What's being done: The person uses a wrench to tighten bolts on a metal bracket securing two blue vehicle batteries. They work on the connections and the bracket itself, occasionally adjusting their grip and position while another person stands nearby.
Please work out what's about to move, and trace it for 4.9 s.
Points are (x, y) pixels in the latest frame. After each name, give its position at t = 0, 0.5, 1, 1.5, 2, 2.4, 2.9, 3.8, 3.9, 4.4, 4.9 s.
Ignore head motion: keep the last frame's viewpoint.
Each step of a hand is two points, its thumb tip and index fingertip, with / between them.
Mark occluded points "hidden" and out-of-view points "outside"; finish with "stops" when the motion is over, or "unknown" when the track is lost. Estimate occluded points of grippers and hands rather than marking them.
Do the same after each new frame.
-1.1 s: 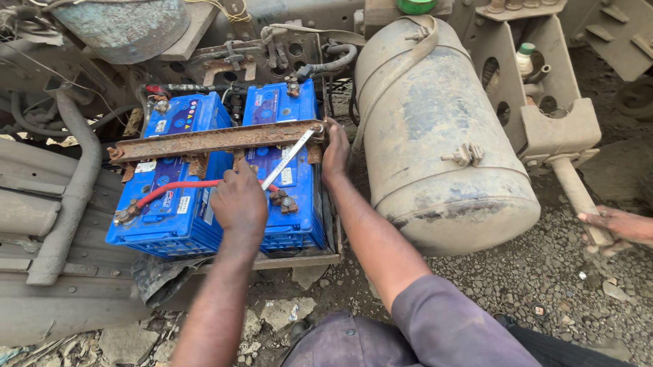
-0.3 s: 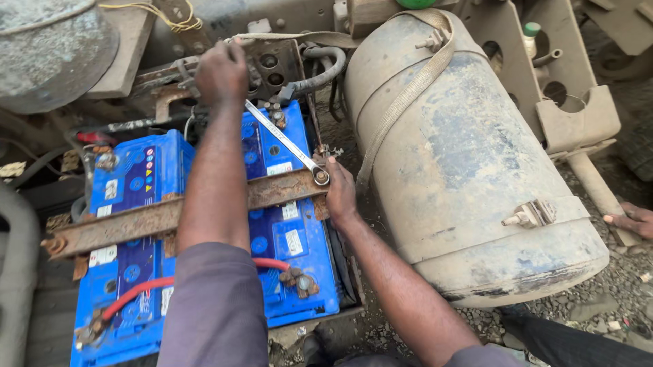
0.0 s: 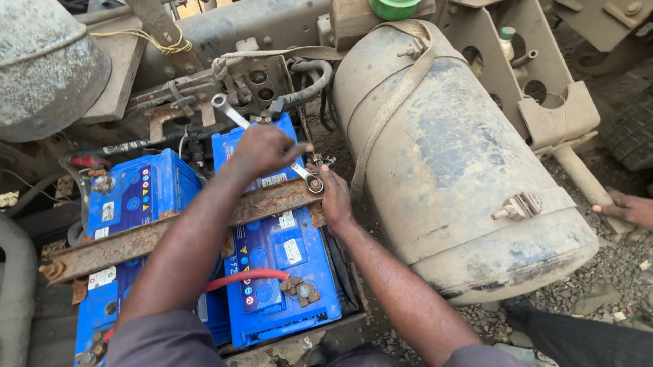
silver ring wrench: (267, 143) (253, 157) (252, 237) (273, 251) (266, 270) (257, 258) (242, 223) (234, 225) (241, 231) (251, 253) (155, 237)
left hand: (298, 143)/(284, 147) (301, 138)/(276, 153) (286, 196)/(275, 208) (296, 215)/(285, 219) (247, 264)/(234, 292) (211, 252)/(210, 273) (187, 216)/(184, 236) (192, 209)/(188, 225) (205, 219)/(201, 234) (262, 265)/(235, 276) (188, 283)/(195, 309)
right hand: (326, 167)/(307, 167) (324, 167)/(306, 168) (324, 163)/(302, 169) (309, 171)/(299, 174) (313, 167)/(301, 168) (316, 168)/(303, 172) (321, 167)/(307, 166) (318, 164)/(302, 170) (318, 163)/(301, 169) (329, 158)/(304, 164) (331, 162)/(319, 152)

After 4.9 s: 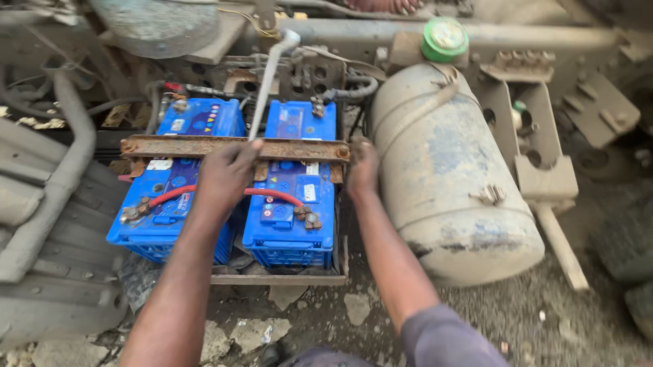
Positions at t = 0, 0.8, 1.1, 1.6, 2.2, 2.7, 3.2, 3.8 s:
silver ring wrench: (259, 110) (78, 199) (89, 174) (104, 177) (92, 175) (101, 176) (116, 155) (87, 204)
left hand: (262, 149)/(253, 175) (82, 216)/(74, 226) (90, 177)/(79, 186) (107, 190)/(100, 202) (93, 166)/(86, 186) (89, 172)/(81, 185) (114, 153)/(103, 158) (61, 203)/(77, 225)
right hand: (368, 144)/(361, 136) (209, 143)/(206, 130) (170, 143)/(164, 119) (168, 157)/(154, 129) (163, 155)/(148, 136) (170, 158)/(153, 140) (178, 153)/(162, 132) (231, 148)/(256, 138)

